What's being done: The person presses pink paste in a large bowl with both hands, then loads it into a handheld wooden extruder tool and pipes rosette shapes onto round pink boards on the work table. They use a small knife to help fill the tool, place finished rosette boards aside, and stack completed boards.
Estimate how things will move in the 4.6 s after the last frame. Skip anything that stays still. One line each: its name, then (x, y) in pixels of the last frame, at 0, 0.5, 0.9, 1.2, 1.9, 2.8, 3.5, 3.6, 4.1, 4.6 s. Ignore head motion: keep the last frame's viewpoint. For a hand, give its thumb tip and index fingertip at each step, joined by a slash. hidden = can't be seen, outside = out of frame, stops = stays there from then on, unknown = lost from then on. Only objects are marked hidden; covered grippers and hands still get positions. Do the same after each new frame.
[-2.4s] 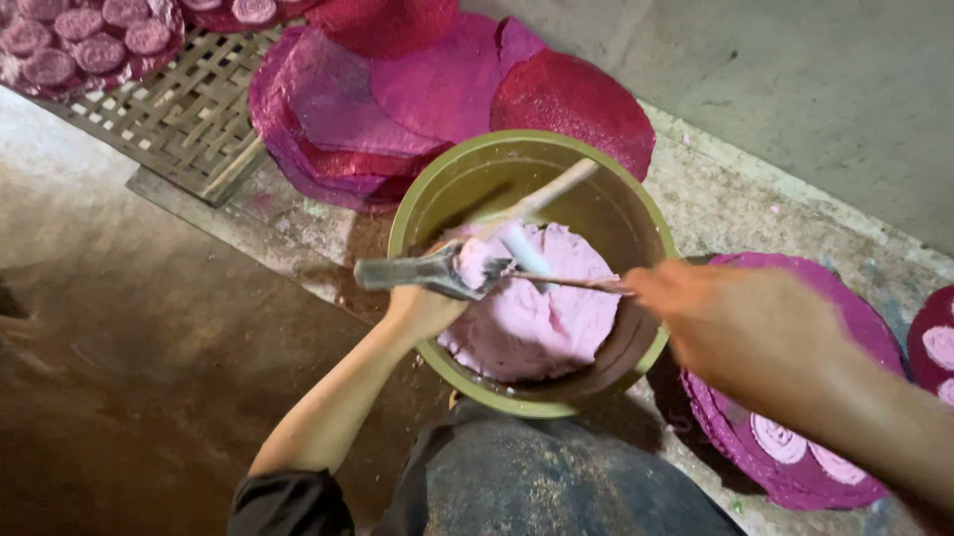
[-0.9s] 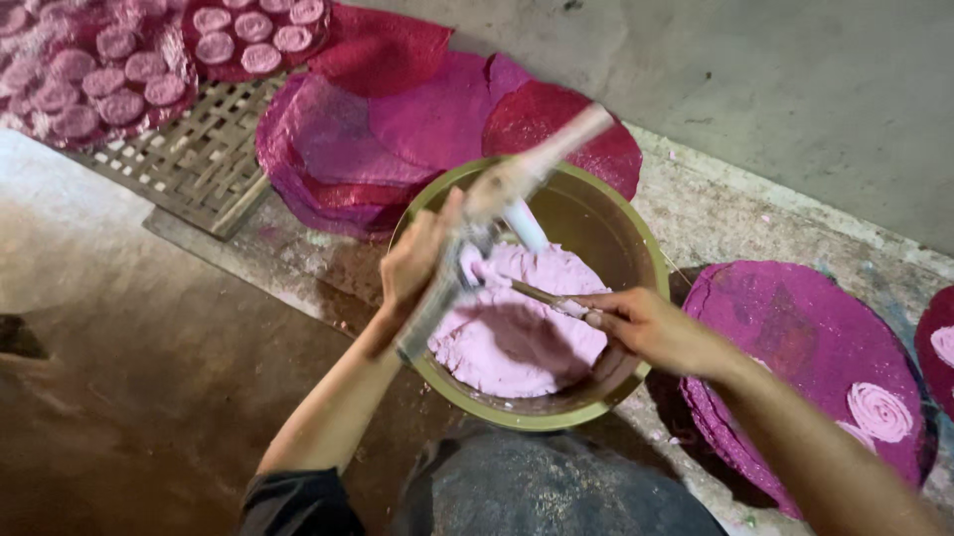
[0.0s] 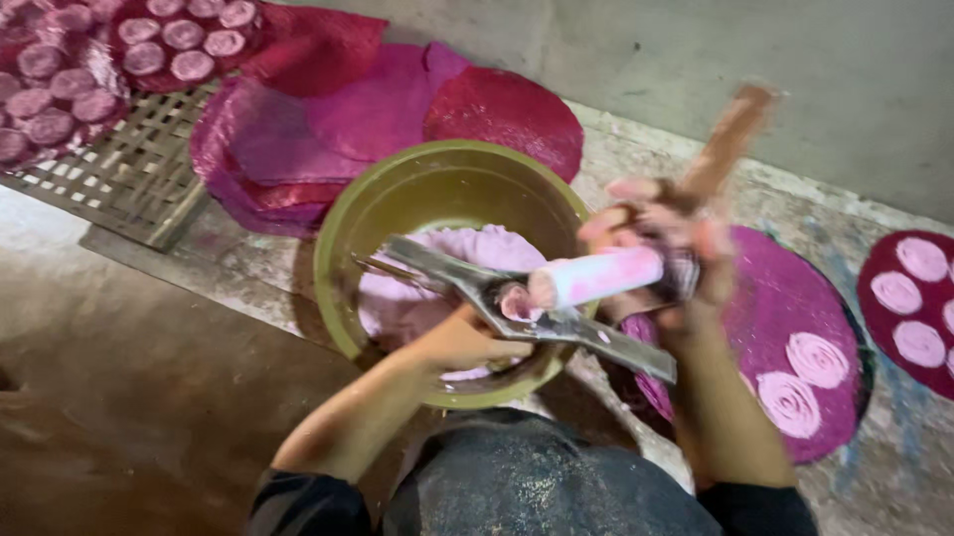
extruder barrel with dark handles and copper nozzle: (516, 304) (675, 392) (740, 400) (895, 406) (764, 371) (722, 353) (717, 339) (727, 346) (717, 344) (713, 322)
wooden extruder plunger with white piston: (656, 262) (785, 461) (845, 406) outside (859, 397) (776, 346) (771, 327) (785, 334) (768, 330) (760, 307)
round magenta board with rosettes: (753, 345) (753, 345) (753, 345) (711, 333) (751, 352) stops
left hand: (529, 346)/(540, 316) (669, 413)/(676, 387) (759, 427)/(769, 392) (671, 264)/(643, 231) (662, 344)/(628, 295) (663, 246)/(679, 250) (655, 217)/(685, 221) (658, 227)/(689, 230) (649, 221)/(680, 229) (651, 202)/(682, 210)
right hand: (717, 227)/(627, 189) (785, 452)/(807, 429) (925, 492)/(825, 396) outside/(883, 457) (898, 472)/(802, 434) (814, 379)/(792, 437) (818, 365)/(792, 427) (828, 373)/(806, 440) (810, 370)/(790, 433) (791, 347)/(774, 397)

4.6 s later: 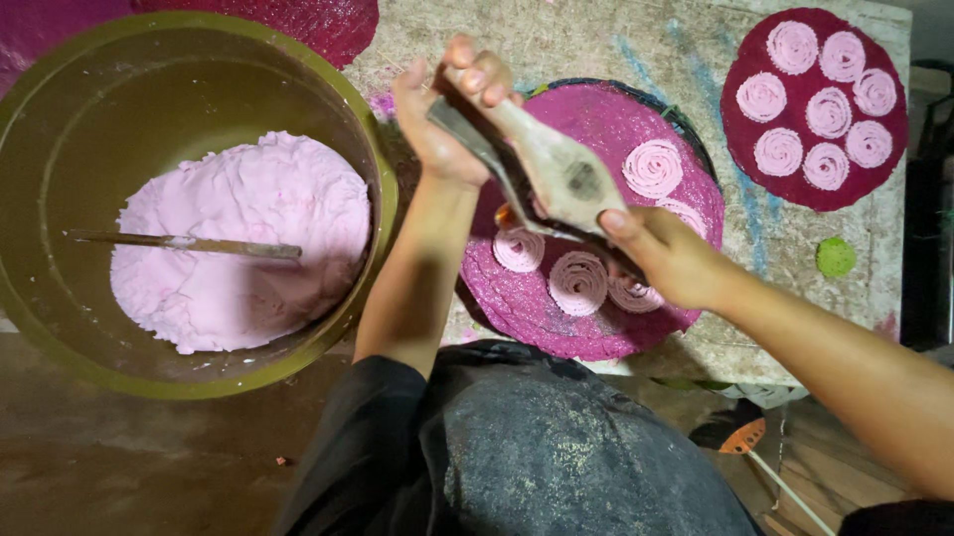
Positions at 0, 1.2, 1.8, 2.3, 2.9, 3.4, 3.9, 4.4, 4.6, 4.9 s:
extruder barrel with dark handles and copper nozzle: (528, 208) (631, 179) (563, 255) (530, 245) (553, 222) (544, 219) (549, 204) (579, 212) (585, 221) (585, 191)
wooden extruder plunger with white piston: (574, 179) (694, 184) (614, 227) (564, 220) (592, 189) (582, 184) (590, 174) (618, 181) (620, 193) (623, 174)
left hand: (416, 65)/(457, 69) (524, 270)/(531, 209) (419, 173)/(486, 127) (412, 133)/(447, 157) (407, 90)/(456, 118) (406, 81)/(451, 111) (423, 71)/(464, 102) (464, 78)/(498, 108) (527, 130)/(555, 136) (560, 207)/(583, 171)
right hand: (612, 218)/(612, 267) (714, 234)/(657, 248) (670, 258)/(632, 302) (603, 239)/(600, 258) (635, 219)/(633, 237) (631, 215)/(627, 234) (634, 206)/(632, 225) (659, 211)/(669, 248) (665, 225)/(659, 248) (662, 212)/(658, 239)

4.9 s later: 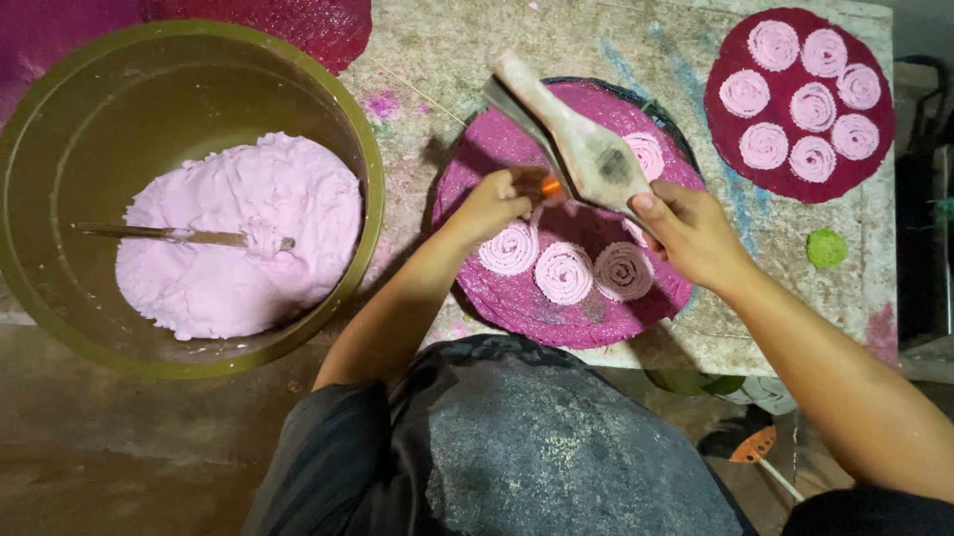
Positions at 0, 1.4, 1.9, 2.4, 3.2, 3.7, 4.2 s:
extruder barrel with dark handles and copper nozzle: (566, 182) (691, 206) (482, 280) (298, 376) (86, 281) (91, 300) (92, 302)
wooden extruder plunger with white piston: (602, 164) (738, 200) (531, 320) (388, 409) (44, 168) (35, 184) (38, 195)
small thin knife: (186, 235) (186, 235) (186, 235) (186, 235) (195, 227) (237, 138) hidden
left hand: (544, 199)/(566, 164) (477, 230)/(495, 206) (517, 331)/(551, 271) (312, 365)/(332, 325) (126, 261)/(90, 238) (131, 266)/(91, 251) (129, 269)/(82, 248)
right hand: (639, 198)/(640, 227) (753, 270)/(689, 258) (608, 359)/(606, 286) (411, 408)/(421, 369) (249, 237)/(235, 216) (235, 183)/(222, 176) (225, 184)/(234, 179)

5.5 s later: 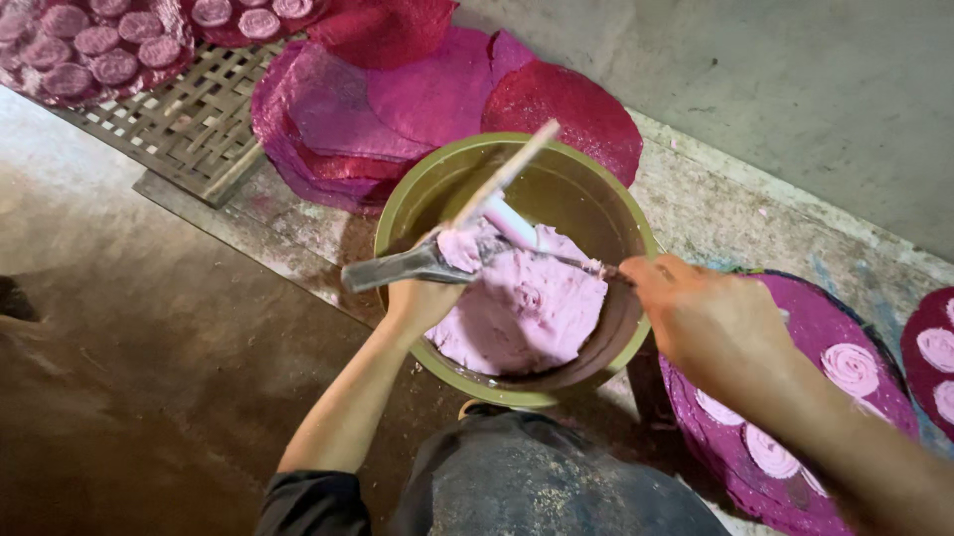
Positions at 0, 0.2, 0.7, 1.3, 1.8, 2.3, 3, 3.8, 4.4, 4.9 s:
extruder barrel with dark handles and copper nozzle: (450, 256) (468, 248) (466, 232) (466, 273) (427, 234) (585, 321) (774, 435) (876, 421) (860, 379) (872, 386)
wooden extruder plunger with white piston: (483, 203) (508, 166) (483, 155) (515, 222) (465, 178) (728, 287) (871, 479) outside (930, 378) (947, 387)
small thin knife: (549, 256) (543, 273) (535, 292) (539, 283) (542, 260) (462, 285) stops
left hand: (490, 275)/(476, 241) (478, 240)/(472, 210) (479, 230)/(464, 189) (488, 288)/(486, 249) (444, 239)/(447, 211) (601, 375)/(621, 330) (779, 483)/(798, 459) (849, 286)/(884, 290) (834, 245)/(860, 259) (844, 239)/(872, 259)
right hand: (625, 303)/(602, 270) (558, 306)/(538, 261) (554, 308)/(547, 280) (585, 302)/(580, 289) (577, 301)/(564, 282) (786, 287)/(703, 219) (879, 514)/(924, 424) outside/(912, 510) outside/(910, 491) outside/(927, 500)

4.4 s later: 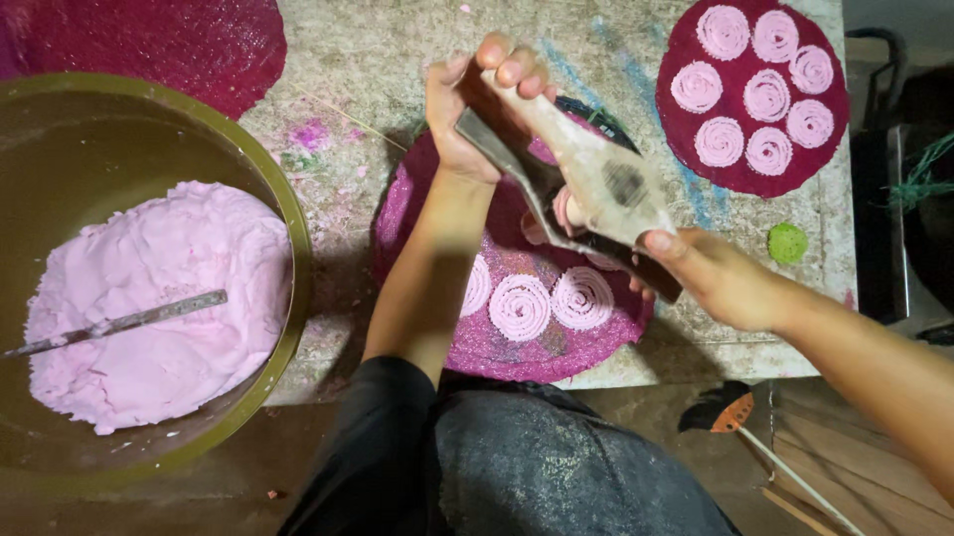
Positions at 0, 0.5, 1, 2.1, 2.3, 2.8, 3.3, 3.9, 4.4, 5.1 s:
extruder barrel with dark handles and copper nozzle: (555, 217) (561, 225) (562, 225) (607, 232) (619, 224) (660, 220) (717, 263) (698, 254) (637, 249) (639, 266)
wooden extruder plunger with white piston: (614, 185) (625, 192) (624, 189) (677, 215) (682, 211) (726, 226) (779, 287) (765, 280) (703, 269) (701, 287)
round magenta board with rosettes: (514, 246) (514, 246) (514, 246) (514, 246) (514, 246) (514, 246) (514, 246) (529, 253) (517, 278) (517, 278)
left hand: (461, 65)/(490, 73) (455, 56)/(492, 72) (452, 56)/(495, 69) (568, 149)/(605, 146) (576, 240)/(605, 213) (556, 202)/(559, 190) (532, 198)/(553, 194) (416, 200)/(415, 175) (483, 342)/(490, 328) (377, 325)/(381, 326)
right hand: (664, 237)/(649, 291) (674, 239)/(661, 295) (673, 241)/(661, 299) (723, 267)/(692, 307) (724, 264)/(689, 297) (750, 284)/(683, 282) (789, 356)/(711, 303) (776, 349)/(692, 291) (726, 335)/(646, 298) (722, 358)/(644, 307)

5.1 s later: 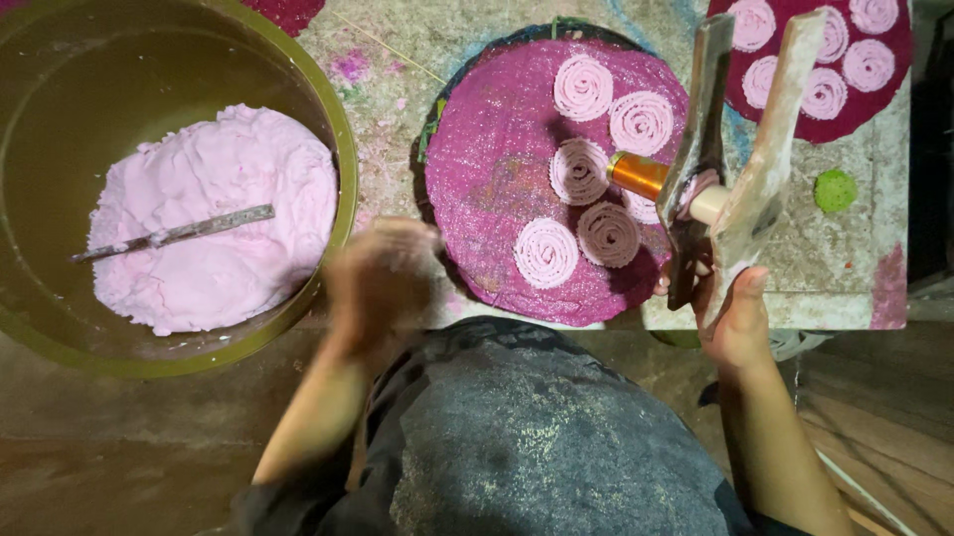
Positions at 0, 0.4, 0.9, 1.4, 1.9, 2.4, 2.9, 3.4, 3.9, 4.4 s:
extruder barrel with dark handles and copper nozzle: (683, 194) (561, 186) (501, 193) (493, 198) (511, 195) (518, 190) (515, 193) (511, 129) (480, 138) (486, 130)
wooden extruder plunger with white piston: (748, 211) (627, 178) (541, 162) (533, 161) (559, 152) (566, 146) (557, 148) (552, 90) (520, 103) (531, 109)
left hand: (416, 246)/(420, 248) (311, 175)/(251, 117) (373, 80)/(414, 105) (336, 71)/(392, 96) (348, 51)/(411, 78) (360, 46)/(422, 76) (358, 51)/(416, 78) outside (330, 11)/(399, 5) (445, 182)/(437, 153)
right hand: (769, 279)/(684, 240) (676, 222)/(615, 246) (588, 193)/(594, 215) (591, 189)/(599, 230) (622, 179)/(626, 226) (630, 172)/(638, 225) (612, 177)/(622, 228) (603, 125)/(607, 163) (567, 137)/(554, 145) (575, 150)/(556, 169)

